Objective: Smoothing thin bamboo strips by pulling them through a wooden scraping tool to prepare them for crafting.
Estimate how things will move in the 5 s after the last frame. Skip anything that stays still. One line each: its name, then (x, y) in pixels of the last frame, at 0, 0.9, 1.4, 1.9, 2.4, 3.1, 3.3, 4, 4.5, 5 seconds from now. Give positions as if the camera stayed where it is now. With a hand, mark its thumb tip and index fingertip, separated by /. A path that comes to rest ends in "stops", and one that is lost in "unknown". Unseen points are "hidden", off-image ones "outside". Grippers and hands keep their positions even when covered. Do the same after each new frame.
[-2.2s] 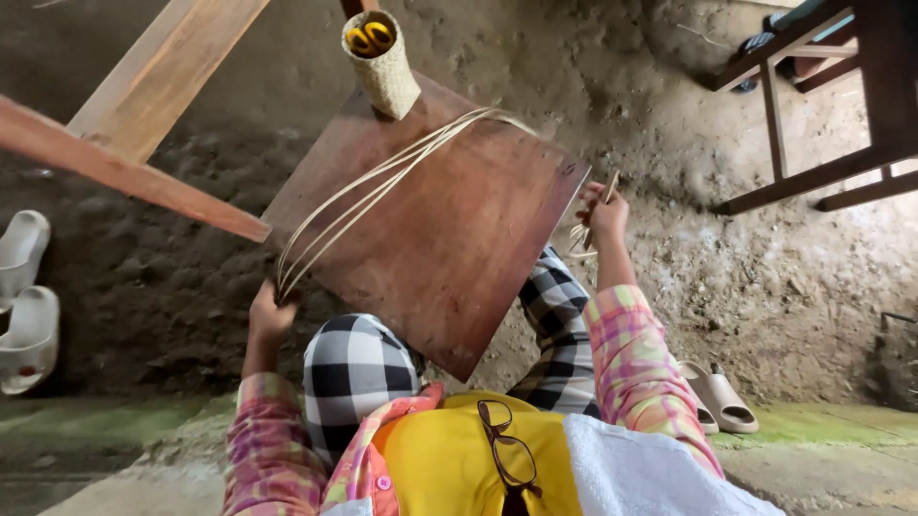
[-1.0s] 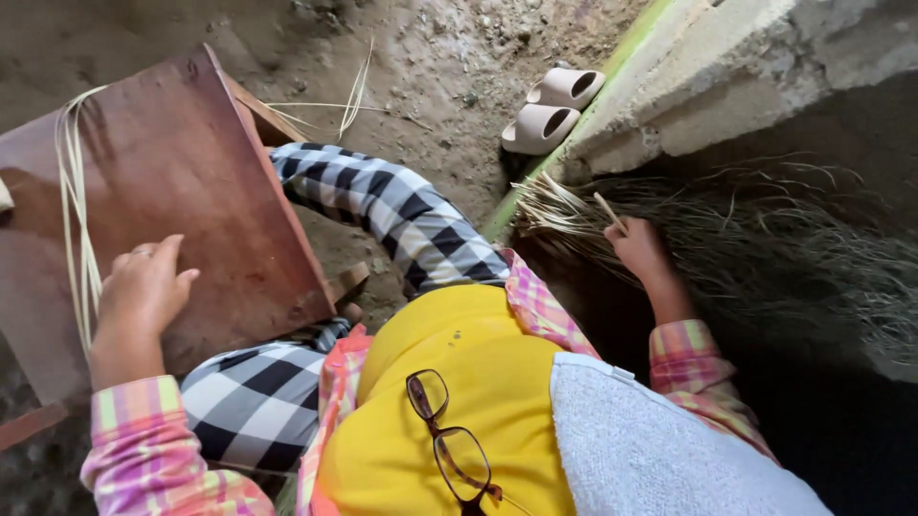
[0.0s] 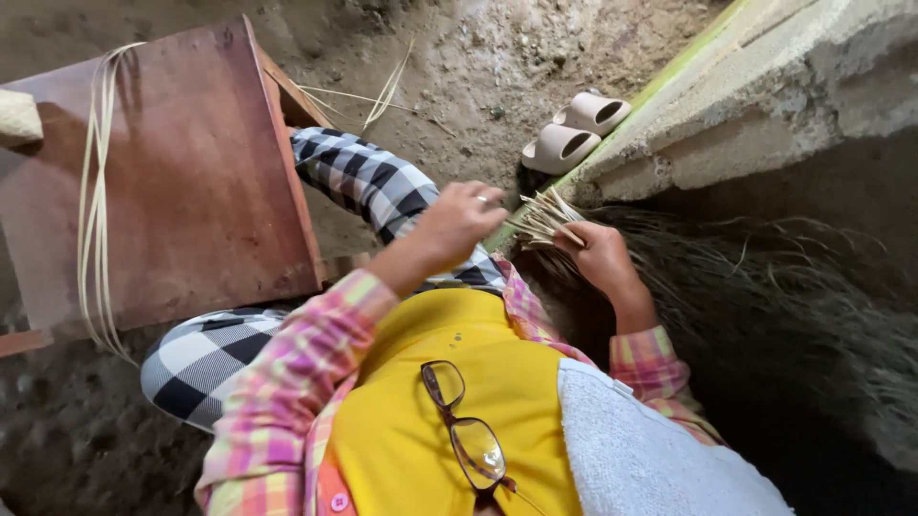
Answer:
flat wooden scraping tool: (572, 236) (572, 213) (586, 195) (510, 195) outside (405, 99) (387, 106) (298, 162) (288, 191) (303, 178)
bunch of thin bamboo strips: hidden (600, 224) (512, 252) (389, 307) (124, 228) (294, 85) (303, 106) (311, 106) (308, 119) (284, 117)
left hand: (484, 214)/(498, 217) (514, 235)/(506, 246) (368, 381)/(357, 391) outside outside (297, 196)/(294, 200) (304, 199)/(307, 209) (319, 217)/(319, 199) (329, 217)/(330, 203) (321, 223)/(325, 246)
right hand: (557, 240)/(555, 233) (540, 207)/(533, 209) (574, 174)/(570, 177) (494, 182)/(491, 189) outside (399, 96)/(383, 93) (373, 96)/(360, 130) (290, 186)/(311, 197) (291, 207)/(315, 203) (294, 192)/(333, 205)

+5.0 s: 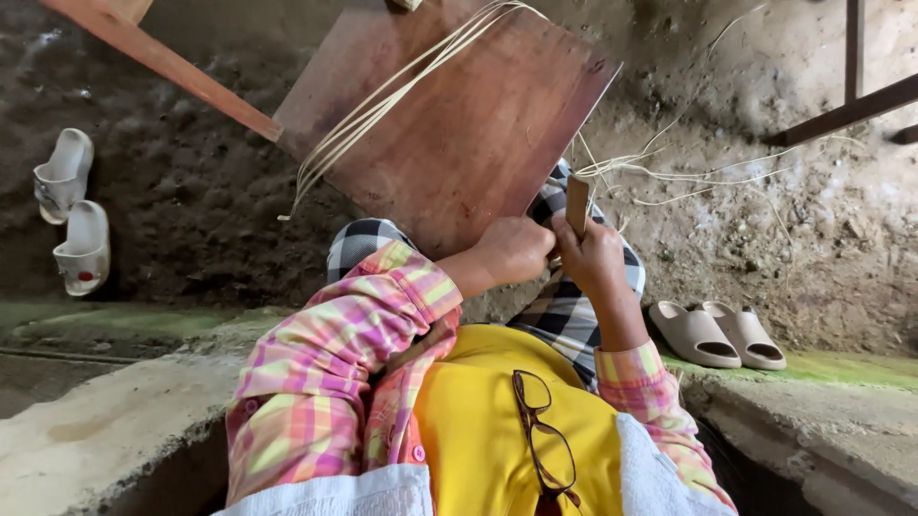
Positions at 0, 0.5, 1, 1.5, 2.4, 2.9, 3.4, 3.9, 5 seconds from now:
flat wooden scraping tool: (575, 215) (599, 209) (815, 228) (624, 203) (573, 199) (566, 214) (571, 208) (686, 201) (734, 208)
bunch of thin bamboo strips: (608, 169) (624, 180) (619, 237) (585, 151) (615, 205) (604, 178) (607, 204) (593, 215) (597, 228)
left hand: (543, 246)/(529, 263) (554, 265)/(552, 279) (511, 282)/(506, 288) (522, 206)/(520, 208) (538, 219)/(554, 206) (536, 235)/(546, 238) (545, 237)/(534, 256) (526, 246)/(507, 253) (489, 255)/(471, 264)
right hand: (559, 217)/(572, 249) (577, 209)/(595, 225) (807, 209)/(789, 213) (611, 198)/(580, 198) (553, 202)/(552, 219) (549, 212)/(561, 224) (553, 202)/(559, 220) (662, 207)/(642, 205) (713, 207)/(701, 211)

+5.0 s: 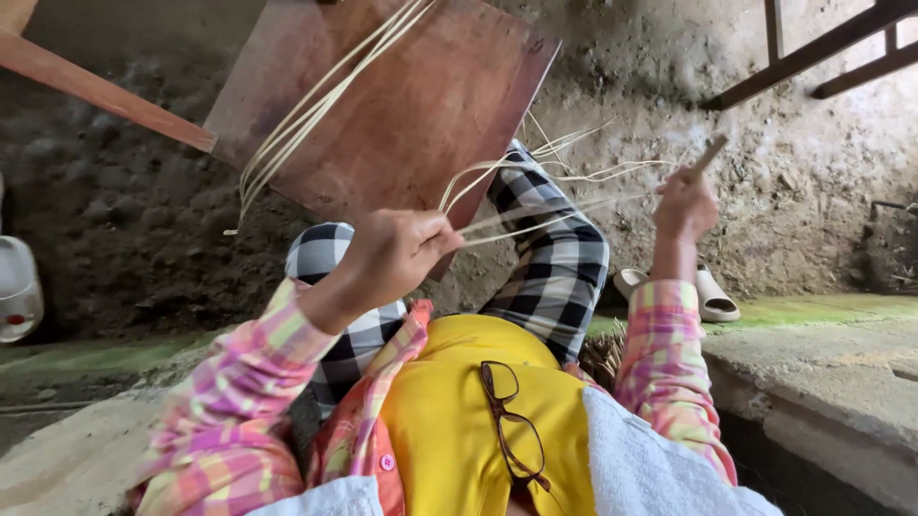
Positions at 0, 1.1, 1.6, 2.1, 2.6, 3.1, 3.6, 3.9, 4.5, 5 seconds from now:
flat wooden scraping tool: (696, 169) (621, 157) (715, 193) (577, 283) (641, 213) (713, 233) (589, 280) (582, 275) (758, 153) (539, 222)
bunch of thin bamboo strips: (567, 201) (538, 184) (565, 161) (609, 170) (603, 181) (572, 186) (599, 183) (599, 183) (580, 211) (580, 181)
left hand: (460, 239)/(443, 249) (483, 242)/(462, 252) (479, 207)/(484, 216) (517, 226)/(519, 241) (541, 253)/(541, 268) (486, 240)/(487, 254) (530, 256)/(531, 272) (530, 248)/(531, 265) (460, 285)/(456, 296) (504, 252)/(504, 241)
right hand: (675, 170)/(664, 175) (603, 156)/(613, 154) (705, 171)/(685, 164) (542, 274)/(524, 235) (619, 191)/(606, 194) (723, 218)/(690, 191) (557, 264)/(542, 250) (554, 255)/(542, 241) (757, 133)/(732, 139) (531, 220)/(527, 231)

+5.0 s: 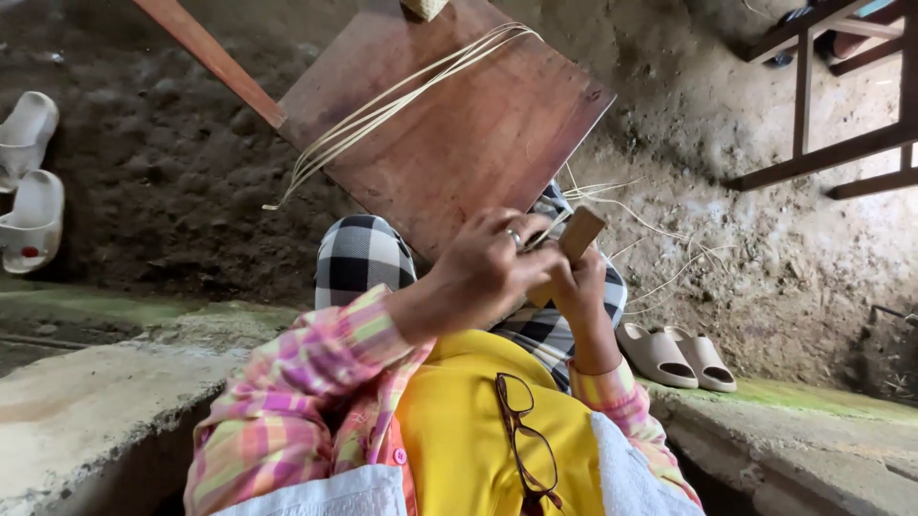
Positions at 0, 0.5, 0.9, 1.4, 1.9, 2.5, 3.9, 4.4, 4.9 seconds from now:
flat wooden scraping tool: (565, 254) (560, 252) (551, 255) (597, 240) (558, 263) (659, 223) (564, 234) (561, 234) (564, 227)
bunch of thin bamboo strips: (620, 222) (612, 217) (611, 213) (628, 218) (621, 212) (596, 243) (656, 219) (655, 219) (630, 222)
left hand: (543, 278)/(547, 268) (530, 427)/(556, 420) (502, 378)/(532, 382) (549, 286)/(576, 294) (527, 269)/(525, 261) (523, 297)/(508, 301) (519, 245)/(531, 233) (528, 253)/(534, 241) (536, 266)/(521, 275)
right hand: (558, 250)/(552, 260) (548, 241)/(533, 258) (536, 245)/(529, 263) (572, 246)/(569, 261) (537, 249)/(543, 267) (645, 211)/(647, 229) (549, 227)/(559, 239) (549, 232)/(558, 260) (558, 217)/(572, 239)

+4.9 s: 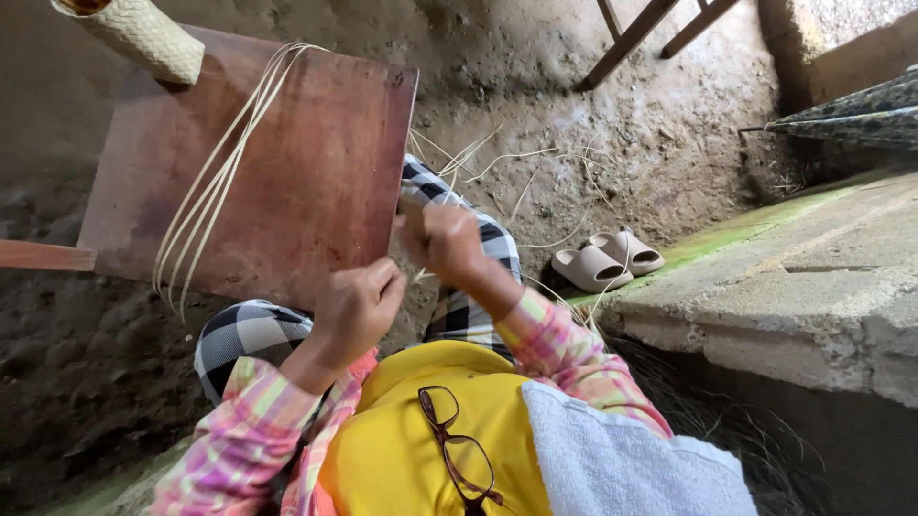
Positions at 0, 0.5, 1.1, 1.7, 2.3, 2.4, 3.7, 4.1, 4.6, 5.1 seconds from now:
flat wooden scraping tool: (413, 226) (657, 142) (421, 253) (476, 178) (455, 254) (448, 255) (424, 243) (453, 217) (647, 174) (454, 233)
bunch of thin bamboo strips: (466, 193) (436, 225) (451, 234) (435, 226) (409, 202) (413, 201) (433, 203) (434, 248) (368, 184) (427, 192)
left hand: (404, 277)/(395, 292) (329, 311)/(336, 303) (398, 287)/(398, 298) (381, 297)/(389, 302) (419, 290)/(420, 297) (424, 286)/(429, 291) (402, 269)/(406, 272) (418, 308)/(426, 314) (334, 292)/(354, 316) (403, 285)/(399, 266)
right hand: (402, 221)/(428, 233) (641, 134)/(634, 165) (399, 254)/(416, 273) (455, 187)/(475, 197) (440, 247)/(438, 266) (429, 252)/(443, 276) (398, 241)/(410, 263) (438, 212)/(451, 231) (637, 154)/(620, 159) (445, 229)/(427, 238)

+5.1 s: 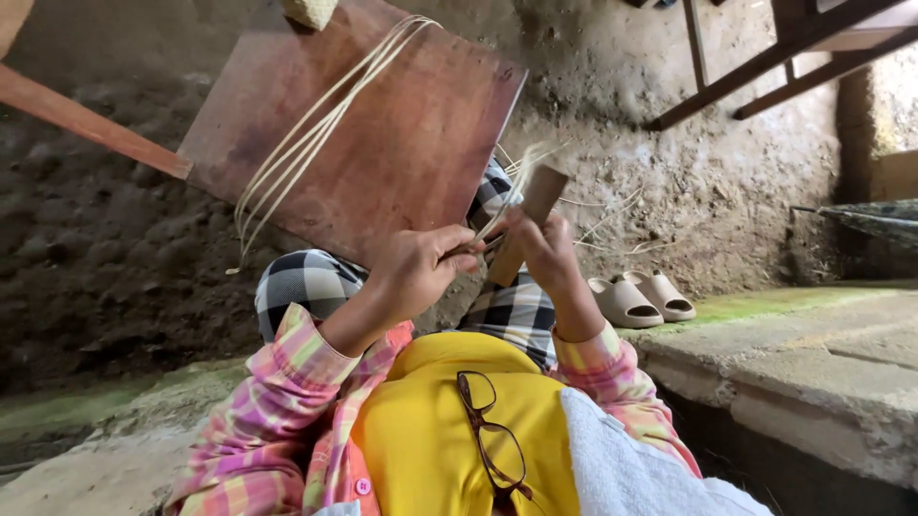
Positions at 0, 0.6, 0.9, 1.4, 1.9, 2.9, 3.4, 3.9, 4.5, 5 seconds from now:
flat wooden scraping tool: (526, 225) (533, 223) (514, 211) (478, 251) (552, 170) (480, 245) (645, 183) (496, 220) (491, 159) (543, 156)
bunch of thin bamboo strips: (516, 179) (497, 197) (500, 233) (511, 223) (506, 240) (492, 268) (540, 244) (546, 200) (465, 221) (352, 154)
left hand: (476, 261)/(477, 242) (469, 260)/(473, 265) (469, 277)/(469, 275) (454, 281)/(453, 278) (453, 331)/(435, 336) (455, 310)/(450, 313) (403, 285)/(407, 287) (437, 243)/(440, 256) (450, 274)/(453, 307) (186, 245)/(203, 227)
right hand: (520, 219)/(499, 224) (519, 216)/(504, 230) (496, 213)/(504, 228) (461, 249)/(476, 254) (549, 172)/(550, 184) (457, 247)/(489, 262) (629, 180)/(631, 201) (476, 228)/(461, 231) (475, 169)/(482, 185) (531, 156)/(530, 186)

